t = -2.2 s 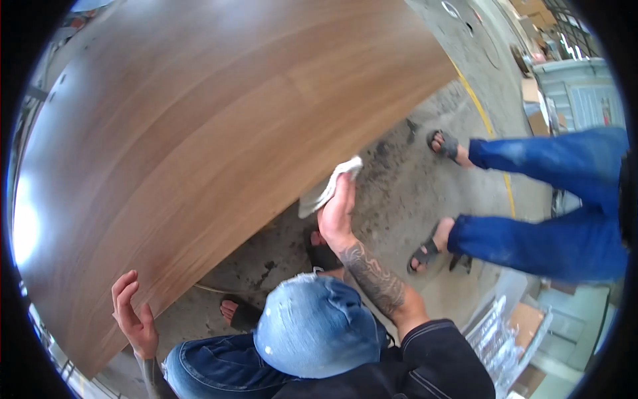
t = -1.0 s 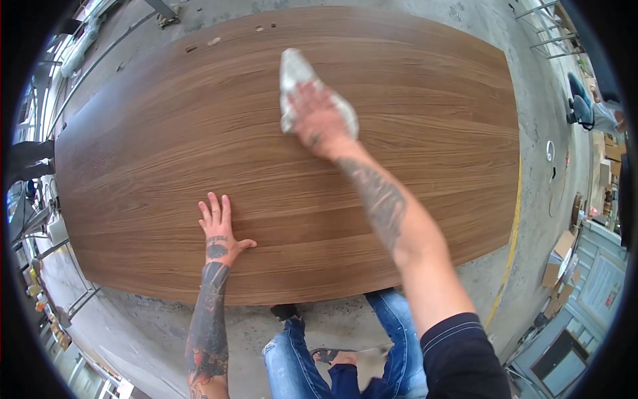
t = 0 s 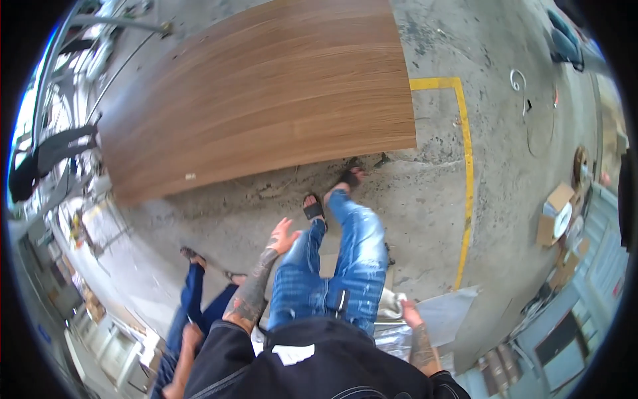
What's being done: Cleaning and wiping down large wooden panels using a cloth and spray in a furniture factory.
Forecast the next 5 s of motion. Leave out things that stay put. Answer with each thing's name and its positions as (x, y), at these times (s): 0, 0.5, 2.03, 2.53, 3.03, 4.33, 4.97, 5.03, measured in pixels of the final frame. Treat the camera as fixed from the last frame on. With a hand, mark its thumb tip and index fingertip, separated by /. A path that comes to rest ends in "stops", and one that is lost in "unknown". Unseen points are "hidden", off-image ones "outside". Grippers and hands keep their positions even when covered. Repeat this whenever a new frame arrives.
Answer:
white wiping cloth: (393, 303) (507, 238) (312, 103) (401, 42) outside outside (373, 17) (371, 24)
left hand: (300, 233)/(290, 219) (368, 249)/(358, 248) (503, 125)/(493, 130) (503, 110)/(492, 113) (509, 49)/(500, 53) (511, 55)/(506, 59) stops
right hand: (401, 302)/(399, 304) (514, 231)/(510, 231) (336, 99)/(323, 111) (416, 42)/(404, 43) outside outside (388, 25)/(375, 30) (387, 25)/(377, 32)

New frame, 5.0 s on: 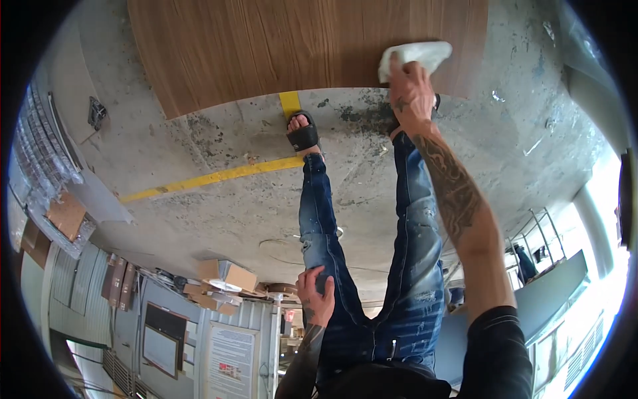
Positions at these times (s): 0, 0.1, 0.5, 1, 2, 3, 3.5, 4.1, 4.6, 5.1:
white wiping cloth: (414, 58) (399, 49) (411, 40) (454, 74) (367, 132) (466, 45) hidden hidden hidden hidden
left hand: (328, 278)/(320, 269) (328, 277)/(320, 268) (325, 278)/(316, 269) (324, 277)/(314, 267) (330, 252)/(323, 245) (458, 194)/(450, 186) (535, 130)/(526, 127) unknown
right hand: (394, 79)/(384, 53) (394, 78)/(379, 54) (391, 70)/(382, 41) (441, 80)/(450, 66) (403, 135)/(387, 121) (467, 39)/(468, 32) unknown

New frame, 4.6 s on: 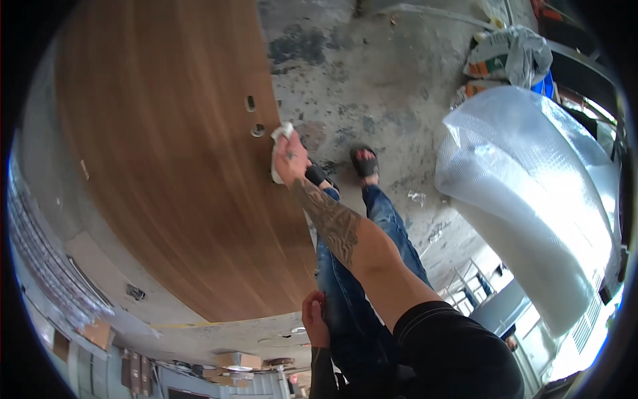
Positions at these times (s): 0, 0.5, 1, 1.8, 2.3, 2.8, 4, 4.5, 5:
white wiping cloth: (280, 148) (272, 69) (275, 86) (221, 137) (230, 260) (390, 249) (440, 225) (417, 262) (358, 380)
left hand: (314, 301)/(317, 292) (328, 294)/(328, 285) (375, 269)/(372, 263) (386, 283)/(383, 278) (377, 300)/(374, 294) (382, 297)/(382, 288) (366, 321)/(362, 315) (306, 315)/(300, 308) (335, 357)/(329, 334)
right hand: (283, 133)/(285, 129) (274, 50)/(269, 55) (284, 110)/(281, 101) (236, 147)/(220, 136) (244, 260)/(231, 258) (379, 253)/(381, 240) (446, 222)/(444, 214) (429, 264)/(420, 252) (391, 384)/(376, 376)

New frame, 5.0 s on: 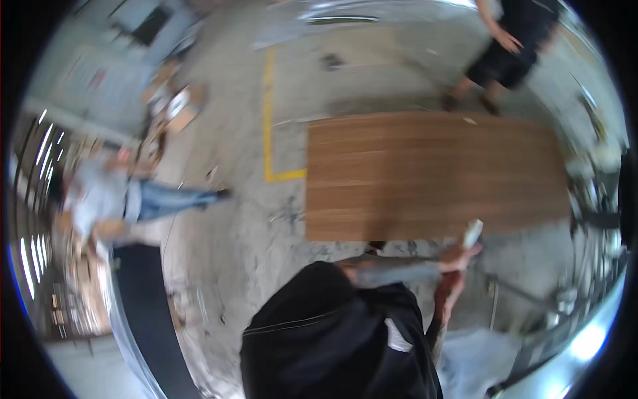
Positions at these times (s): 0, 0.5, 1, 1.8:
white wiping cloth: (471, 236) (466, 291) (483, 311) (377, 337)
left hand: (454, 231)/(454, 230) (481, 301)/(481, 288) (471, 325)/(472, 321) (441, 260)/(453, 249)
right hand: (450, 261)/(450, 252) (473, 299)/(472, 289) (485, 326)/(483, 308) (370, 329)/(369, 333)

